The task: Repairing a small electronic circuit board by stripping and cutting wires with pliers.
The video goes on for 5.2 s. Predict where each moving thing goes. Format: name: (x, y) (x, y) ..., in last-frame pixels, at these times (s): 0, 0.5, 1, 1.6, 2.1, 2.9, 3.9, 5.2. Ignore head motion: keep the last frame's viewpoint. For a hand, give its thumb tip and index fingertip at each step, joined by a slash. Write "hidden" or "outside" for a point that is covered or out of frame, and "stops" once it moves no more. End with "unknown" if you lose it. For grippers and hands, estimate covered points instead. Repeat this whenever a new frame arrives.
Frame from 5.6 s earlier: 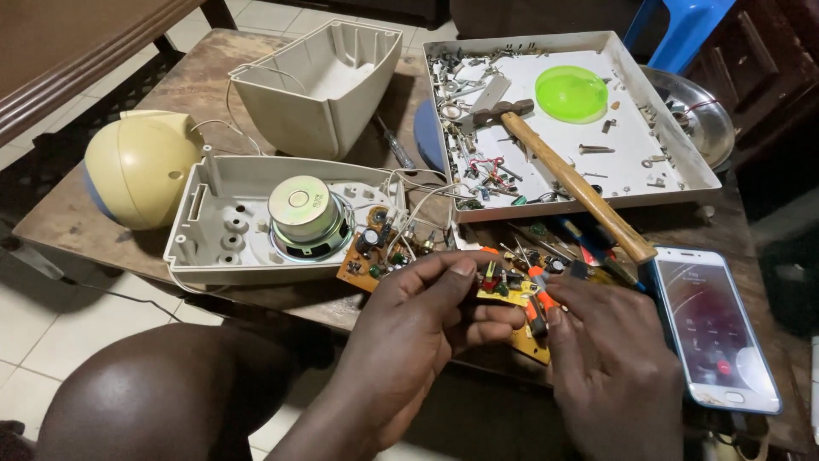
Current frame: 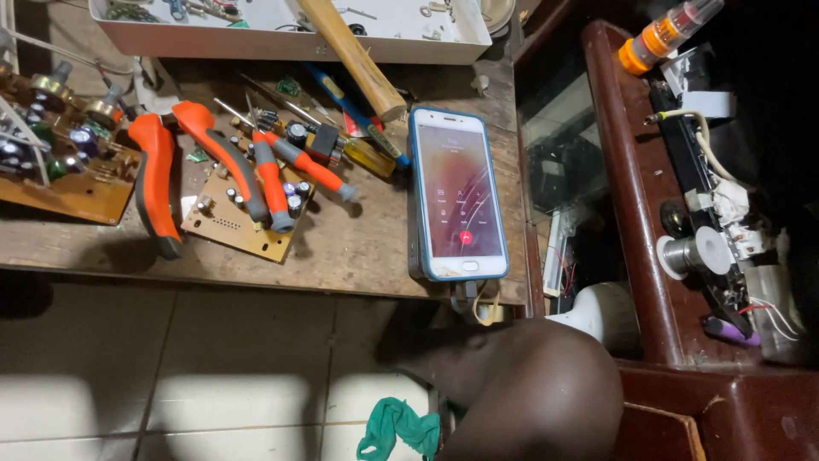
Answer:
small yellow circuit board: hidden hidden outside (53, 112) (98, 113) (102, 103) outside (96, 244)
orange-handled pliers: (175, 143) (175, 143) (175, 143) (175, 143) (175, 143) (175, 143) (175, 143) (122, 103)
right hand: (562, 105)/(554, 97) (441, 75)/(436, 69) unknown

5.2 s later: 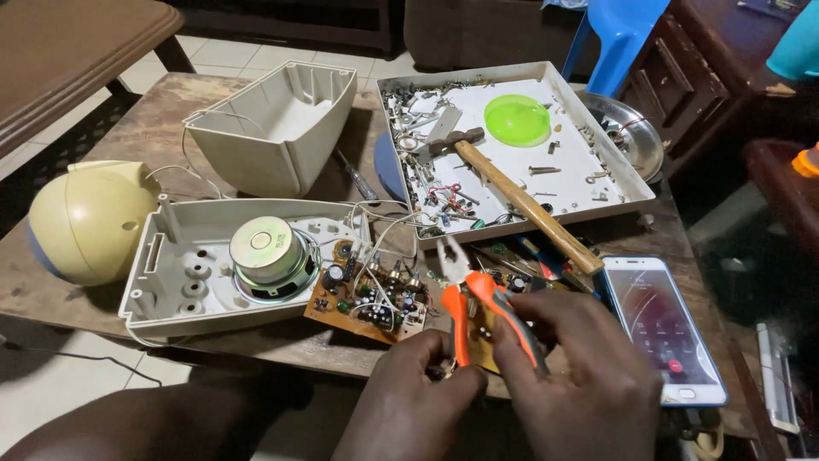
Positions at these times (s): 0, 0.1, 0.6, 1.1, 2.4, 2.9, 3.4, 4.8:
small yellow circuit board: (442, 368) (447, 365) (428, 295) (434, 317) (425, 298) (432, 301) (437, 309) (430, 314)
orange-handled pliers: (470, 295) (490, 286) (552, 339) (504, 377) (504, 381) (504, 395) (509, 394) (487, 371)
left hand: (473, 368)/(477, 372) (479, 364)/(494, 354) (429, 303)/(444, 277) (431, 325)/(447, 298) (441, 307)/(452, 284) (443, 311)/(457, 284) (443, 314)/(460, 277) (439, 304)/(432, 299)
right hand: (504, 318)/(512, 296) (520, 326)/(532, 300) (551, 359)/(509, 347) (492, 404)/(486, 366) (484, 398)/(498, 366) (491, 416)/(488, 458) (505, 404)/(491, 444) (483, 390)/(463, 386)

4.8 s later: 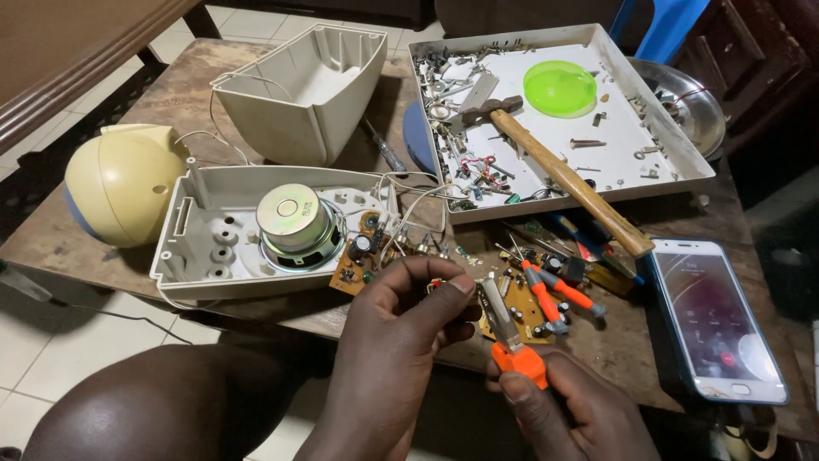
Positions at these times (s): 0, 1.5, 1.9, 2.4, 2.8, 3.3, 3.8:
small yellow circuit board: (458, 292) (484, 294) (488, 296) (474, 280) (482, 287) (483, 297) (483, 298)
orange-handled pliers: (516, 355) (534, 371) (538, 375) (545, 354) (541, 349) (544, 359) (549, 369)
left hand: (468, 282)/(461, 277) (478, 296)/(478, 288) (478, 295)/(483, 285) (484, 292)/(479, 261) (498, 303)/(499, 266) (501, 309)/(491, 280) (499, 308)/(504, 285)
right hand: (510, 374)/(487, 369) (522, 383)/(520, 432) (560, 376)/(558, 445) (545, 372)/(517, 346) (533, 375)/(513, 347) (530, 381)/(523, 360) (538, 383)/(528, 402)

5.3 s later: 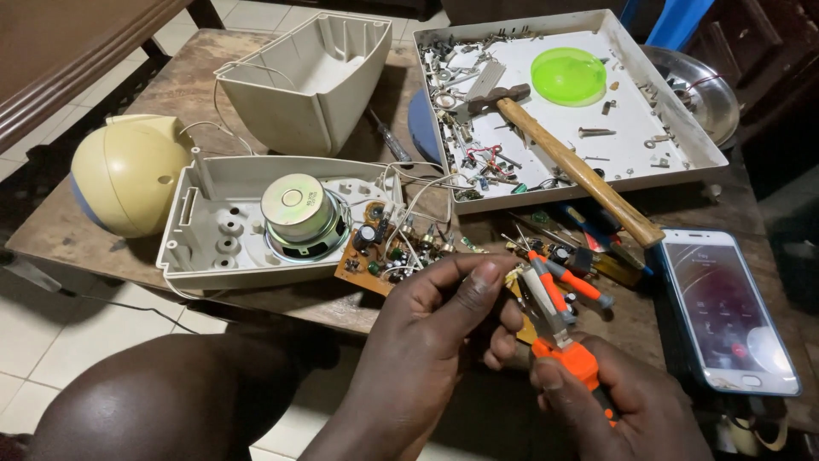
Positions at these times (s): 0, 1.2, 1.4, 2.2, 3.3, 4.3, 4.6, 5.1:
small yellow circuit board: (509, 277) (478, 283) (476, 281) (492, 275) (477, 286) (474, 292) (477, 281) (487, 270)
orange-handled pliers: (561, 351) (555, 322) (552, 328) (569, 316) (563, 327) (562, 335) (565, 337) (533, 365)
left hand: (496, 272)/(519, 265) (487, 295)/(492, 255) (481, 296)/(485, 249) (505, 290)/(502, 246) (482, 295)/(494, 263) (476, 304)/(497, 269) (480, 290)/(504, 260) (482, 285)/(504, 253)
right hand: (549, 369)/(531, 361) (548, 358)/(537, 331) (545, 360)/(541, 322) (570, 345)/(588, 341) (570, 354)/(580, 348) (569, 358)/(572, 350) (565, 365)/(576, 328) (552, 387)/(501, 407)

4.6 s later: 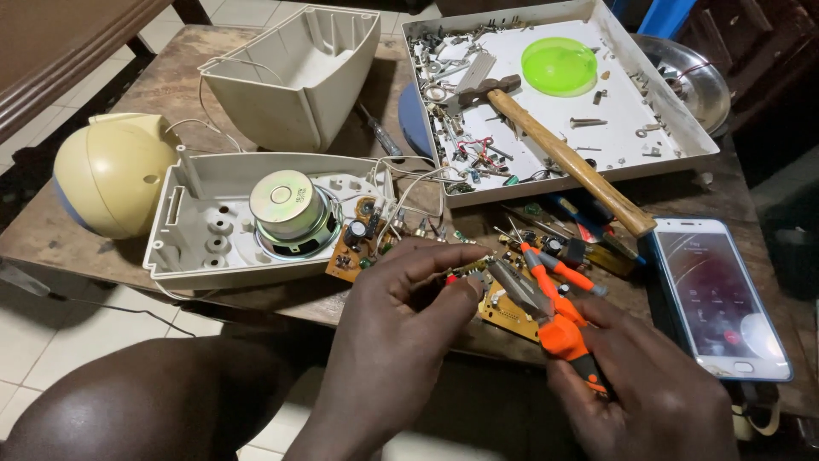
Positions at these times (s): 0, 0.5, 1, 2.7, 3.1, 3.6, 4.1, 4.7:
small yellow circuit board: (468, 273) (478, 261) (496, 265) (495, 276) (495, 275) (487, 293) (485, 300) (486, 275)
orange-handled pliers: (558, 327) (527, 356) (542, 356) (538, 364) (532, 361) (535, 370) (542, 378) (543, 364)
left hand: (471, 281)/(495, 251) (473, 276)/(495, 243) (488, 273)/(512, 255) (482, 287)/(513, 267) (480, 286)/(510, 270) (459, 292)/(499, 283) (456, 295)/(502, 289) (481, 281)/(503, 267)
right hand: (558, 355)/(569, 318) (546, 377)/(496, 399) (561, 362)/(517, 422) (554, 364)/(499, 428) (552, 356)/(496, 426) (548, 367)/(525, 435) (551, 375)/(538, 451) (558, 371)/(515, 418)

